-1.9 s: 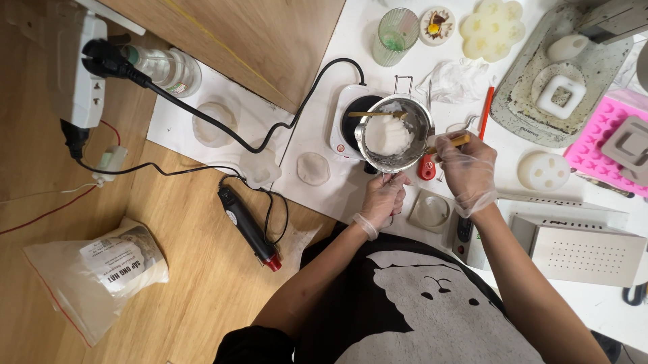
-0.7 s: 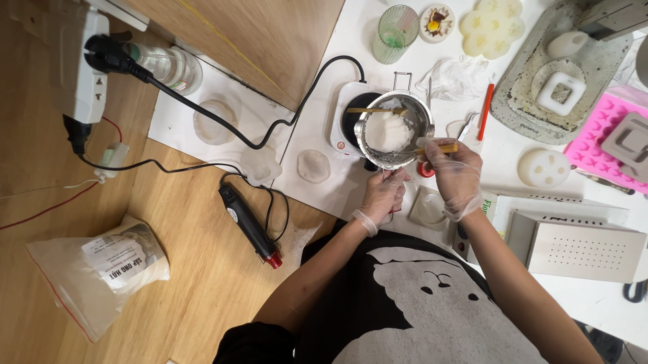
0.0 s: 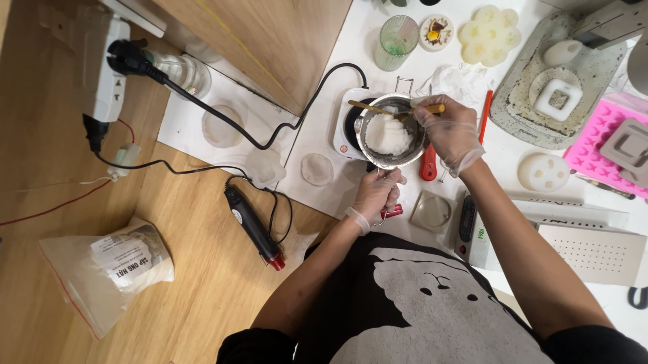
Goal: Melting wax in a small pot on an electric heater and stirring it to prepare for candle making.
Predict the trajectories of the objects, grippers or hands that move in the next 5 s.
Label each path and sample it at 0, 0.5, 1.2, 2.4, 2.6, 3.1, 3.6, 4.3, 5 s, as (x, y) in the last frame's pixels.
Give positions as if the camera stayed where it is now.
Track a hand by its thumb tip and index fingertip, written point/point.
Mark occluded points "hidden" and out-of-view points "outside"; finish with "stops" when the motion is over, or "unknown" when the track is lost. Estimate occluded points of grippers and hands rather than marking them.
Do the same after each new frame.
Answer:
small steel melting pot: (392, 131) (388, 129) (391, 123) (384, 117) stops
wooden-handled awl: (422, 110) (408, 105) (464, 130) (421, 149) (420, 151) (434, 156) (418, 150) (432, 147) (417, 159)
left hand: (397, 170)/(402, 181) (392, 169)/(395, 179) (383, 173)/(378, 171) (393, 119)/(401, 113) (391, 118)/(399, 112) (377, 118)/(384, 113) (374, 138)/(378, 121) (358, 153)/(361, 146) (395, 122)/(398, 123)
right hand: (419, 110)/(421, 106) (404, 110)/(405, 98) (474, 119)/(466, 121) (437, 155)/(425, 156) (437, 159)/(425, 157) (443, 160)/(437, 153) (420, 153)/(420, 151) (450, 149)/(439, 152) (427, 166)/(420, 169)

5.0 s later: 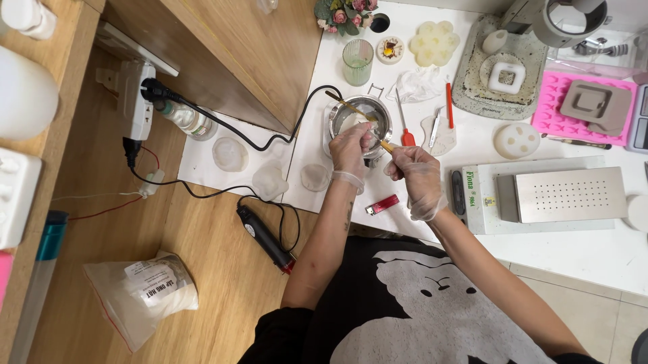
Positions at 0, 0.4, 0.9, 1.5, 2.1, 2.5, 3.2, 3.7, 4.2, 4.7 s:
wooden-handled awl: (386, 146) (381, 139) (387, 138) (611, 179) (633, 236) outside stops
left hand: (366, 124)/(369, 125) (359, 132)/(365, 120) (340, 142)/(338, 122) (349, 135)/(354, 128) (484, 145)/(486, 137) (540, 176)/(540, 166) (533, 192)/(527, 181) (519, 199)/(511, 189) (519, 200)/(513, 189) (403, 222)/(407, 211)
right hand: (397, 152)/(392, 156) (394, 141)/(389, 140) (391, 143)/(392, 138) (567, 195)/(564, 186) (603, 244)/(597, 242) (632, 237)/(624, 230) outside outside outside (519, 139)/(522, 140)

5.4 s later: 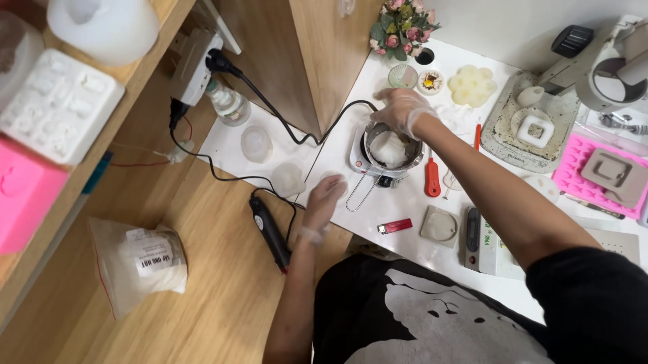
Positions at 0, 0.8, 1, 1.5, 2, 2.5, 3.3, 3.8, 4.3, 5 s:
small steel melting pot: (392, 148) (378, 153) stops
thin gold stirring spoon: (390, 125) (392, 135) (398, 133) (403, 135) (398, 131) (400, 134) (401, 130) (397, 139) (393, 139) (386, 148)
left hand: (343, 183)/(343, 179) (365, 185)/(365, 188) stops
right hand: (374, 118)/(381, 97) (402, 137)/(398, 137) (402, 132)/(400, 130) (415, 132)/(411, 131) (409, 127)/(407, 125) (408, 132)/(406, 130) (407, 126)/(406, 127) (406, 135)/(404, 136) (400, 131)/(394, 133) (389, 144)/(388, 145)

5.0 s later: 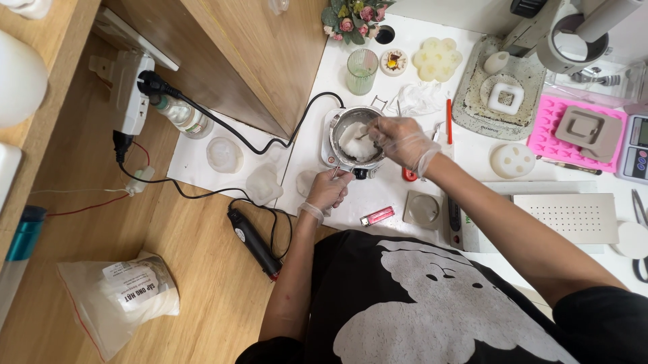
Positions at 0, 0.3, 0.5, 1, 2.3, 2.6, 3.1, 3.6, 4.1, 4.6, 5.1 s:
thin gold stirring spoon: (368, 133) (369, 134) (371, 132) (374, 141) (383, 149) (387, 144) (389, 131) (382, 141) (378, 140) (376, 142) (383, 144)
left hand: (352, 174)/(350, 179) (353, 175)/(350, 179) (349, 174)/(333, 161) (363, 134)/(361, 127) (365, 133)/(357, 127) (363, 136)/(357, 131) (361, 128)/(360, 125) (360, 127)/(360, 126) (355, 127)/(357, 126) stops
right hand: (370, 129)/(370, 130) (373, 130)/(370, 129) (377, 122)/(374, 127) (378, 142)/(374, 142) (393, 157)/(393, 158) (397, 147)/(396, 144) (404, 126)/(405, 128) (394, 140)/(396, 138) (396, 146)/(383, 141) (402, 151)/(393, 151) (408, 155)/(390, 149)

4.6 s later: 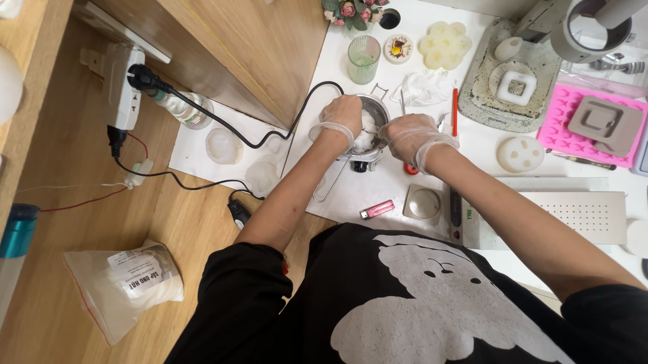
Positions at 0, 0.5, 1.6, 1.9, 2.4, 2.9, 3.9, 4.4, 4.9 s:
thin gold stirring spoon: (375, 133) (381, 135) (379, 137) (379, 138) (380, 127) (381, 130) (386, 123) (394, 126) (395, 129)
left hand: (352, 116)/(353, 114) (350, 115)/(351, 115) (350, 117)/(352, 116) (351, 115)/(352, 116) (348, 115)/(350, 116) (350, 114)/(351, 114) (342, 117)/(354, 108) (361, 138)/(365, 128) (359, 130)/(363, 126)
right hand: (400, 143)/(392, 142) (407, 147)/(389, 140) (407, 158)/(389, 143) (407, 154)/(394, 145) (402, 138)/(387, 130) (408, 144)/(392, 136) (402, 127)/(393, 125) (411, 129)/(406, 129) (416, 134)/(406, 132)

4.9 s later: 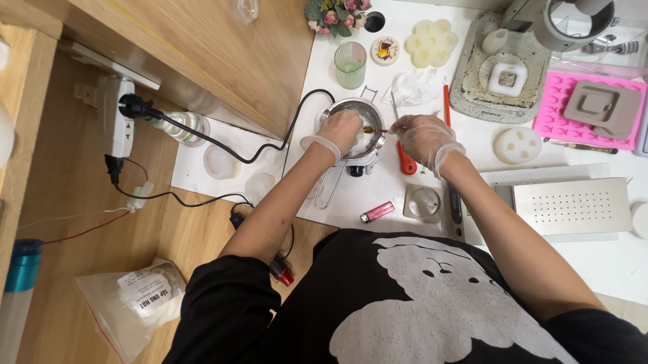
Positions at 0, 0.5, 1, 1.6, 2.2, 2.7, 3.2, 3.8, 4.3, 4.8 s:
thin gold stirring spoon: (384, 130) (385, 128) (387, 130) (389, 127) (383, 131) (378, 127) (378, 123) (392, 115) (392, 121) (386, 123)
left hand: (350, 134)/(354, 129) (362, 145)/(355, 122) (362, 143)/(356, 127) (344, 139)/(354, 123) (344, 124)/(350, 124) (338, 127)/(337, 128) (338, 125)/(341, 128) (361, 137)/(363, 120) (366, 136)/(356, 127) (340, 122)/(344, 112)
right hand: (405, 134)/(395, 133) (401, 131)/(397, 132) (403, 131)/(400, 132) (404, 130)/(401, 131) (398, 133)/(395, 133) (388, 127)/(393, 125) (387, 124)/(392, 124) (405, 117)/(406, 117) (405, 121)/(409, 120) (400, 125)/(399, 124)

